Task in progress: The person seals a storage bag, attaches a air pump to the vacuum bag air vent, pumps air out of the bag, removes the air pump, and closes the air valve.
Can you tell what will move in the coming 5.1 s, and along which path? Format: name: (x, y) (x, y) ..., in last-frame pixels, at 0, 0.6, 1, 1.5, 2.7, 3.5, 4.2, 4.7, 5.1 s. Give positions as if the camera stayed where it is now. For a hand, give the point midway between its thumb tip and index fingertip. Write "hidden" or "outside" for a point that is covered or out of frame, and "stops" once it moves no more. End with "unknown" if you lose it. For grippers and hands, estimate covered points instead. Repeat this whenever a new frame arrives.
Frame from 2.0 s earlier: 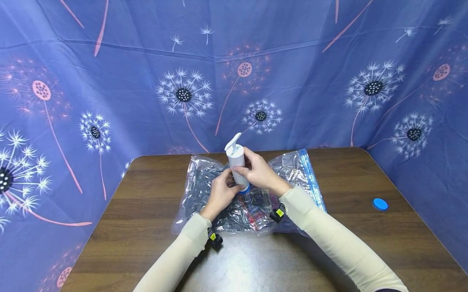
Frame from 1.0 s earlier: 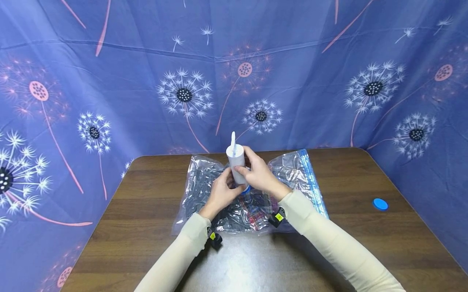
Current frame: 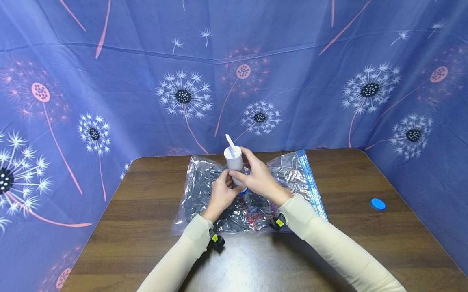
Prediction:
left hand: (245, 179) (245, 178) (245, 179) (245, 180) (244, 179) (243, 177) (243, 178) (228, 194) (227, 200)

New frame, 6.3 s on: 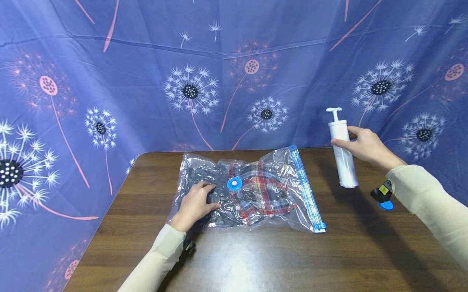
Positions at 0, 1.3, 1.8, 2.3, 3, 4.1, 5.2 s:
white hand air pump: (343, 152) hidden (340, 173) stops
blue valve cap: (386, 205) (386, 205) (386, 205) (386, 205) (382, 203) (389, 186) (281, 165)

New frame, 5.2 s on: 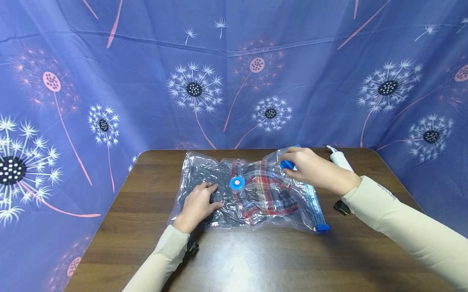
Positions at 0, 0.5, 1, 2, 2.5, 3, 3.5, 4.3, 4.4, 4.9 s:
blue valve cap: (287, 165) (253, 160) (244, 168) (237, 179) (235, 182) stops
right hand: (286, 166) (251, 163) (243, 169) (237, 183) stops

